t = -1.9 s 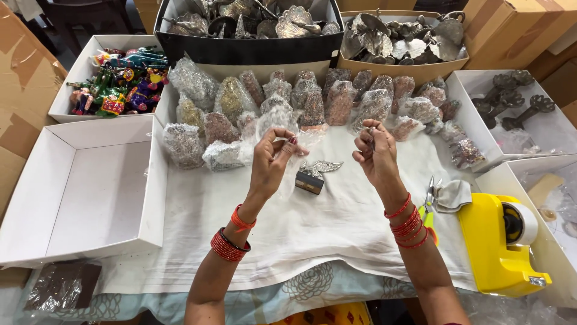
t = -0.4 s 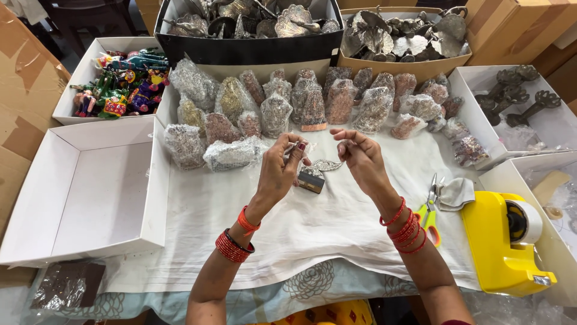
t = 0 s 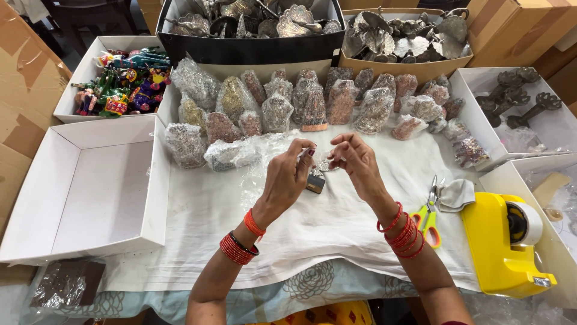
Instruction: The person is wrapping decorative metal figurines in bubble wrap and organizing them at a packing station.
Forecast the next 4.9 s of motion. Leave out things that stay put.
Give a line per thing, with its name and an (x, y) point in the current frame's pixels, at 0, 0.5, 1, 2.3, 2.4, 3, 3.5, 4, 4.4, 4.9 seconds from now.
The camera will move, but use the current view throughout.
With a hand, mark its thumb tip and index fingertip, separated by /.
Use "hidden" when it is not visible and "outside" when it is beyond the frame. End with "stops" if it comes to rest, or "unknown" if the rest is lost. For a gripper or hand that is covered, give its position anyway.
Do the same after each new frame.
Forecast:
clear bubble wrap sheet: (266, 161) (270, 163) (285, 169) (276, 181) (278, 181) (276, 177) (281, 186) (290, 178) (297, 174) (296, 171)
left hand: (311, 153)/(311, 146) (315, 156)/(315, 162) (307, 149)/(302, 163) (264, 125)/(270, 131) (265, 125)/(272, 131) (266, 126)/(273, 136) (274, 129)/(279, 133) (305, 157)/(298, 165) (299, 150)/(298, 160) (293, 143)/(291, 155)
right hand: (344, 146)/(337, 143) (330, 156)/(328, 156) (320, 163)/(325, 163) (347, 157)/(341, 158) (348, 158)/(337, 164) (314, 171)/(314, 165) (308, 174)/(305, 168) (315, 165)/(314, 155) (317, 166)/(315, 160) (321, 165)/(321, 163)

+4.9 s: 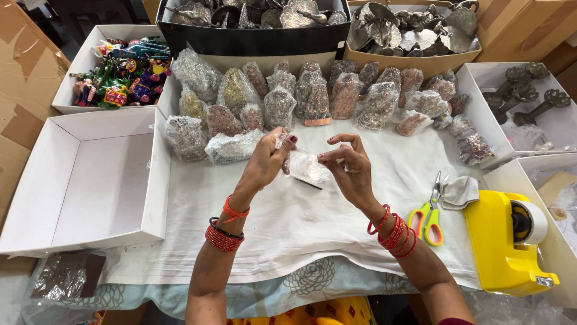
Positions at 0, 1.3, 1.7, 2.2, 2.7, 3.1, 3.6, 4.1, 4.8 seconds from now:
clear bubble wrap sheet: (298, 165) (291, 170) (268, 153) (294, 158) (290, 160) (295, 166) (297, 154) (284, 147) (283, 138)
crumpled wad of clear tape: hidden (355, 140) (379, 122) (354, 138) hidden hidden hidden hidden hidden
left hand: (295, 136)/(292, 149) (304, 154)/(299, 152) (284, 135)/(282, 138) (294, 135)/(295, 138) (305, 141)/(304, 144) (318, 154)/(314, 148) (303, 142)/(320, 162) (318, 151)/(322, 155) (309, 143)/(308, 156)
right hand: (323, 160)/(323, 157) (353, 141)/(354, 139) (388, 118)/(389, 118) (358, 137)/(352, 131) (341, 147)/(336, 137) (332, 149)/(333, 137) (333, 154)/(332, 155) (324, 164)/(320, 163) (322, 164)/(321, 166)

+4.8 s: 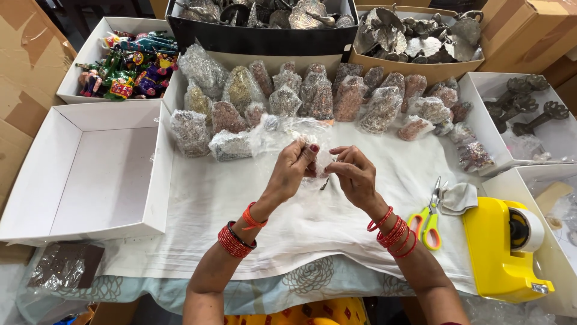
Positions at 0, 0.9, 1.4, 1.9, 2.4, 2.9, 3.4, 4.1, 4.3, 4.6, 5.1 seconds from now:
clear bubble wrap sheet: (288, 140) (275, 134) (281, 130) (282, 137) (282, 139) (284, 133) (276, 113) (282, 133) (279, 114) (278, 99) (297, 128)
crumpled wad of clear tape: hidden hidden hidden hidden hidden hidden hidden hidden hidden (361, 140) (374, 143)
left hand: (314, 146)/(313, 159) (313, 142)/(311, 149) (324, 156)/(322, 157) (323, 153)/(315, 161) (323, 156)/(317, 163) (320, 154)/(322, 160) (328, 161)/(319, 161) (330, 163)/(328, 158) (330, 171)/(325, 167) (320, 161)/(317, 166) (278, 134)/(302, 135)
right hand: (327, 167)/(325, 169) (339, 162)/(343, 143) (331, 156)/(332, 150) (338, 152)/(335, 152) (343, 143)/(339, 143) (350, 148)/(344, 137) (326, 159)/(329, 154) (343, 141)/(342, 144) (359, 128)/(355, 130) (369, 128)/(369, 129) (377, 138)/(380, 138)

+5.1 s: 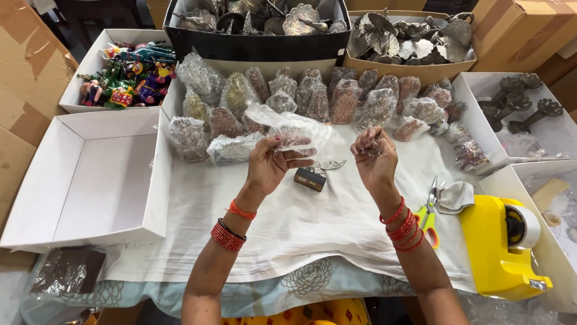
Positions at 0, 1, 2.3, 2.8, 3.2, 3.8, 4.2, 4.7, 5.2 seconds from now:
clear bubble wrap sheet: (293, 131) (256, 103) (230, 118) (230, 152) (244, 146) (249, 139) (222, 127) (220, 123) (205, 128)
crumpled wad of clear tape: (370, 144) (329, 158) hidden hidden hidden hidden hidden hidden hidden
left hand: (275, 138)/(298, 138) (298, 148)/(306, 130) (283, 143)/(301, 135) (289, 146)/(305, 131) (298, 165)/(304, 141) (293, 160)/(305, 139) (278, 153)/(282, 121) (271, 146)/(280, 114) (245, 137)/(255, 115)
right hand: (372, 140)/(375, 140) (326, 156)/(324, 140) (299, 200)/(302, 179) (327, 158)/(322, 154) (299, 170)/(301, 128) (311, 148)/(314, 101) (287, 187)/(283, 132) (289, 177)/(288, 127) (278, 197)/(276, 164)

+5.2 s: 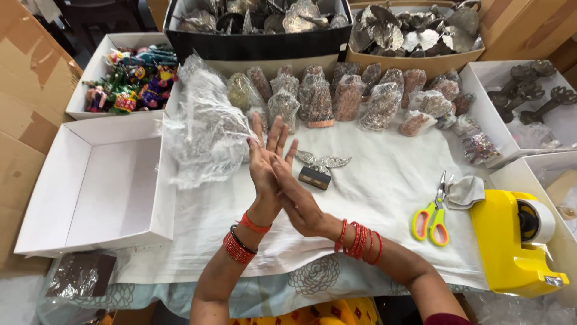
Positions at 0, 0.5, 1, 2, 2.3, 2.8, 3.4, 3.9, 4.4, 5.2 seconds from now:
clear bubble wrap sheet: (207, 131) (224, 144) (236, 157) (286, 146) (311, 122) (341, 117) (299, 104) (311, 141) (325, 121) (321, 155)
left hand: (248, 139)/(256, 115) (277, 147)/(270, 127) (300, 147)/(298, 128) (332, 182)/(324, 186) (339, 209)/(310, 195) (298, 127)/(277, 100) (294, 147)/(297, 142) (315, 164)/(320, 149) (298, 161)/(300, 131) (301, 196)/(289, 157)
right hand: (281, 198)/(278, 165) (312, 169)/(288, 167) (131, 300)/(112, 300) (317, 176)/(313, 157) (357, 124)/(351, 127) (377, 124)/(369, 115) (362, 143)/(370, 133) (322, 162)/(339, 111) (362, 134)/(354, 129) (362, 155)/(362, 158)

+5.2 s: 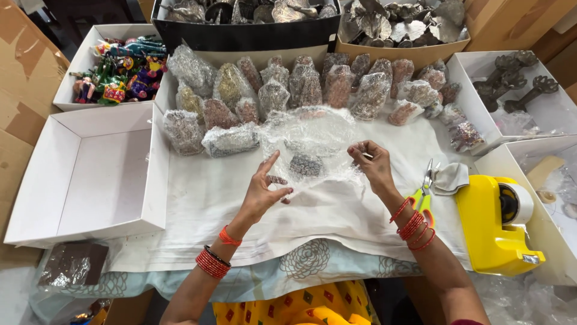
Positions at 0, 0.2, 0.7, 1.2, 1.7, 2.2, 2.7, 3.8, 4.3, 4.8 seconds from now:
clear bubble wrap sheet: (311, 149) (313, 161) (307, 163) (311, 154) (310, 143) (269, 109) (275, 119) (203, 90) (228, 95) (225, 90)
small strip of clear tape: hidden hidden hidden hidden hidden hidden (306, 136) (332, 128) (311, 122) (311, 116)
left hand: (292, 191)/(279, 151) (295, 199)/(282, 156) (284, 152)/(269, 119) (291, 149)/(289, 149) (305, 139)/(306, 143) (301, 130)/(308, 132) (300, 128)/(305, 135) (213, 103)/(228, 116) (255, 125)/(237, 95) (268, 126)/(260, 102)
right hand: (352, 148)/(352, 151) (353, 158)/(350, 154) (353, 163)/(350, 160) (355, 161)/(352, 157) (356, 153)/(352, 148) (319, 142)/(314, 134) (314, 149)/(307, 146) (342, 132)/(342, 130) (324, 125)/(330, 119) (315, 117)/(322, 114)

